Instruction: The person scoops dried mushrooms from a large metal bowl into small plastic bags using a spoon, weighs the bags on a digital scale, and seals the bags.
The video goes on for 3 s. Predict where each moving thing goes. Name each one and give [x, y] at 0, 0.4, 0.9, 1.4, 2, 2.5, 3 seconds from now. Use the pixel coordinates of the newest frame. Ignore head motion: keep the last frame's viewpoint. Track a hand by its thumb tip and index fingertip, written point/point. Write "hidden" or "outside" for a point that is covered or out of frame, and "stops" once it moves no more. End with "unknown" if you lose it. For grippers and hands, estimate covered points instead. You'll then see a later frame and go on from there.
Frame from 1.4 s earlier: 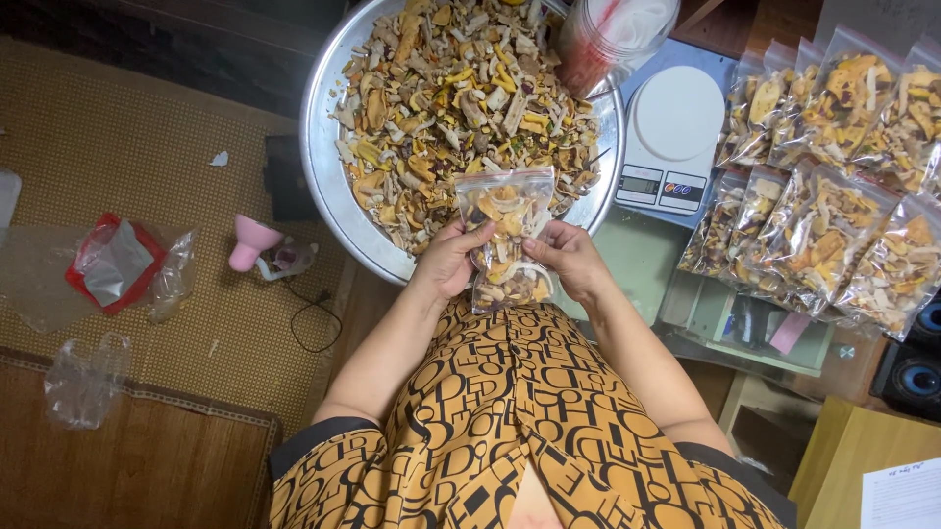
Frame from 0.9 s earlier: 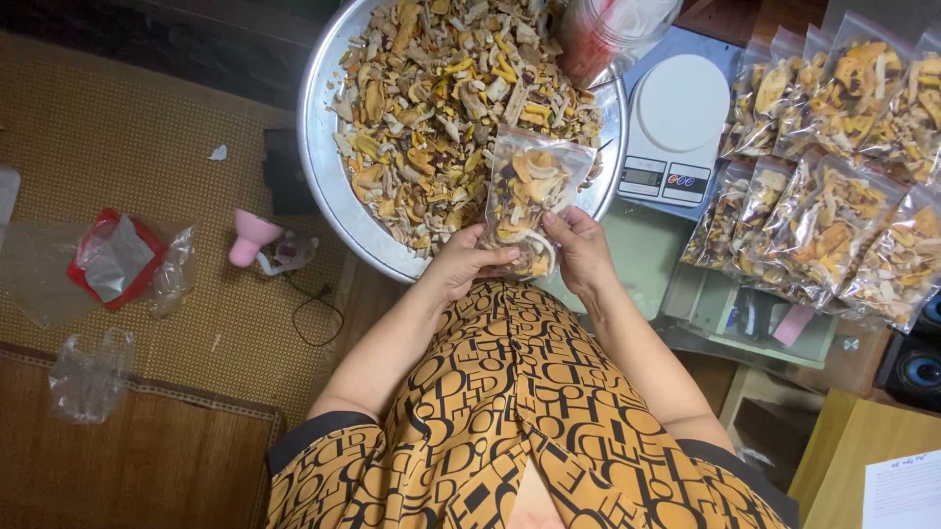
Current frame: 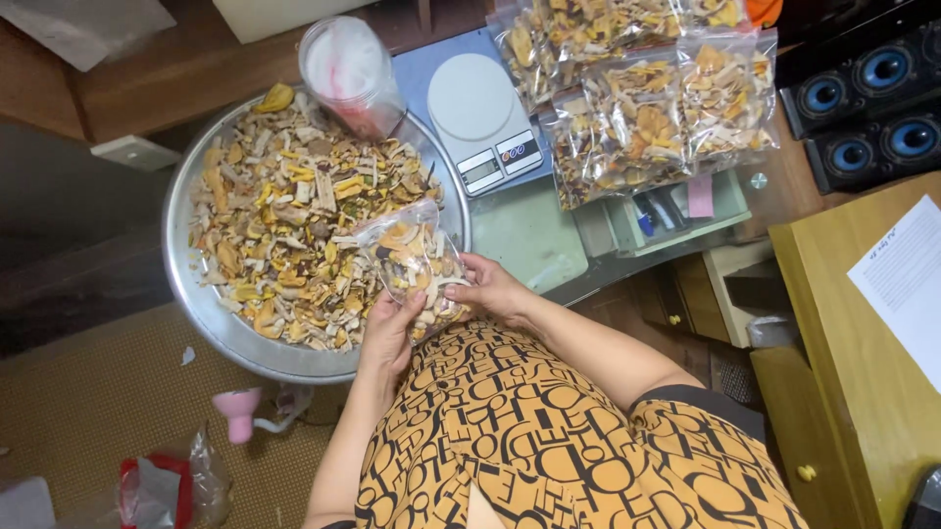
clear zip bag filled with dried mushrooms: [419, 264] [526, 233] [633, 134] [636, 118] [635, 122] [639, 120] [632, 132]
left hand: [421, 294]/[411, 286] [527, 245]/[512, 228] [626, 140]/[610, 127] [635, 120]/[609, 115] [634, 134]/[590, 125] [638, 128]/[588, 114] [605, 151]/[560, 143]
right hand: [444, 291]/[446, 261] [562, 255]/[580, 220] [723, 122]/[766, 106] [717, 116]/[733, 102] [719, 111]/[728, 104] [724, 110]/[730, 108] [739, 139]/[756, 128]

